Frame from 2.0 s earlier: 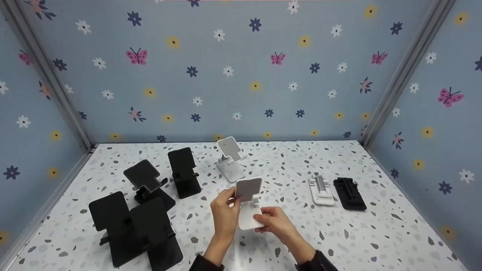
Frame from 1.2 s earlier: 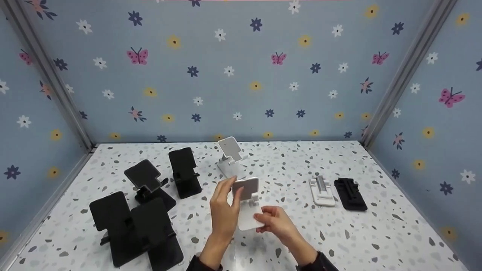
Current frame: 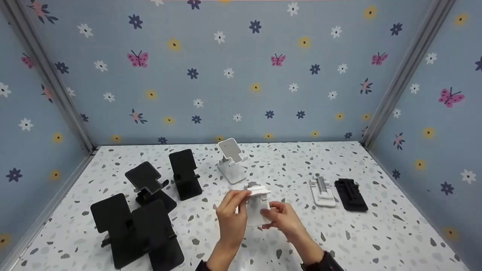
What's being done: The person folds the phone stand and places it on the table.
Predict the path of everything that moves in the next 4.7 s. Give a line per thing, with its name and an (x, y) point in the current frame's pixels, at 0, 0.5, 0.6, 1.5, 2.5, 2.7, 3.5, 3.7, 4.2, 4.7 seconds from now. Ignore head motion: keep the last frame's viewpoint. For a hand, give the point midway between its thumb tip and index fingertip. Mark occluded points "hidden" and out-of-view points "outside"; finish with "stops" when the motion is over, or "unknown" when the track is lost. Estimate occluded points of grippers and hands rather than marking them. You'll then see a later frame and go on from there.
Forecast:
white folding phone stand: (257, 203) (261, 200) (261, 200) (263, 198) (267, 195) (268, 192) (268, 191) (268, 191) (270, 192) (281, 188)
left hand: (244, 190) (250, 192) (250, 193) (251, 196) (255, 196) (252, 189) (253, 192) (254, 193) (256, 194) (239, 169)
right hand: (255, 206) (260, 203) (260, 203) (263, 201) (267, 193) (269, 191) (270, 191) (270, 191) (271, 190) (284, 187)

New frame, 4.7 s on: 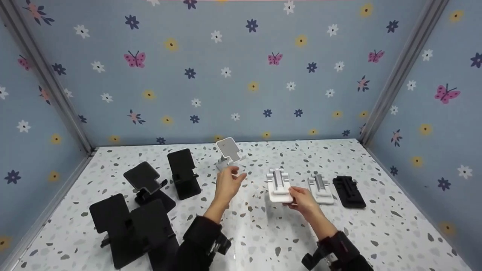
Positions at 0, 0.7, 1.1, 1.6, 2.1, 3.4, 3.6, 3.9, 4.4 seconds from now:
white folding phone stand: (279, 186) (288, 185) stops
white folding phone stand: (229, 157) (232, 159) (232, 160) (234, 169) (237, 182) (238, 191) (241, 190) (250, 189) (260, 191)
left hand: (237, 168) (228, 156) (228, 158) (228, 168) (232, 183) (227, 180) (230, 179) (239, 179) (249, 184)
right hand: (282, 185) (293, 183) (297, 186) (298, 185) (297, 188) (277, 184) (268, 189) (259, 195) (256, 201)

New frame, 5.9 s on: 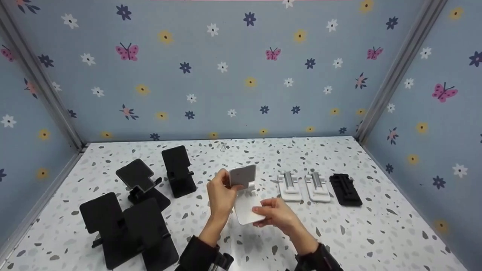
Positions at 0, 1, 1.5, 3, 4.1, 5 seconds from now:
white folding phone stand: (246, 193) (248, 194) (256, 193) (260, 190) (258, 188) (260, 191)
left hand: (233, 179) (234, 169) (245, 180) (252, 196) (241, 188) (166, 203)
right hand: (247, 206) (248, 202) (252, 197) (261, 186) (259, 188) (263, 189)

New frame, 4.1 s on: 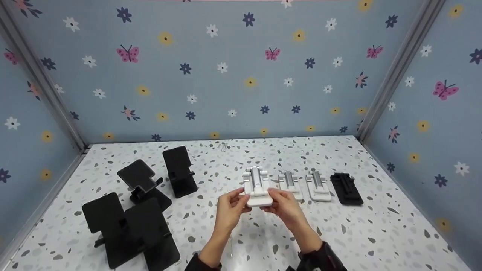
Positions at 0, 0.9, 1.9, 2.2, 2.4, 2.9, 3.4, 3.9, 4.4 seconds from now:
black folding phone stand: (152, 233) (152, 233) (154, 234) (154, 234) (155, 233) (172, 227) (207, 216) (233, 214) (243, 211)
left hand: (241, 188) (167, 202) (128, 217) (128, 220) (133, 219) (151, 209) (187, 198) (216, 195) (229, 193)
right hand: (259, 187) (264, 189) (265, 184) (266, 185) (267, 187) (267, 189) (258, 188) (242, 208) (243, 217)

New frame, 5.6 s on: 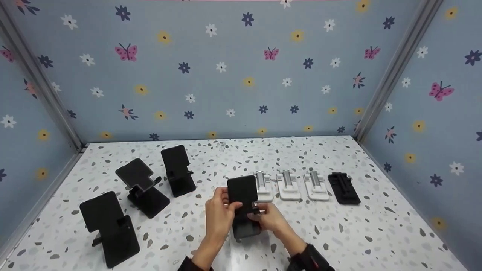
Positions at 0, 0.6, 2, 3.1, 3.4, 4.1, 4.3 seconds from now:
black folding phone stand: (244, 207) (241, 207) (243, 205) (256, 199) stops
left hand: (231, 193) (227, 188) (227, 175) (245, 199) (244, 203) stops
right hand: (243, 210) (242, 212) (242, 207) (255, 198) (258, 196) (256, 189) (255, 190)

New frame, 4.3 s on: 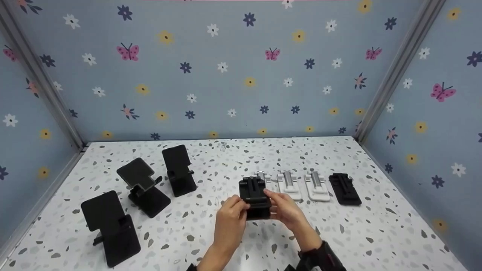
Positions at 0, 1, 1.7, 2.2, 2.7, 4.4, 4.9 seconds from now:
black folding phone stand: (255, 197) (257, 193) (255, 194) (267, 198) (303, 206) hidden (365, 235)
black folding phone stand: (111, 228) (111, 228) (111, 228) (111, 228) (111, 228) (122, 226) (150, 224)
left hand: (242, 203) (240, 192) (241, 199) (214, 198) (128, 194) (104, 204) (137, 201)
right hand: (256, 190) (259, 187) (256, 189) (267, 192) (306, 198) unknown

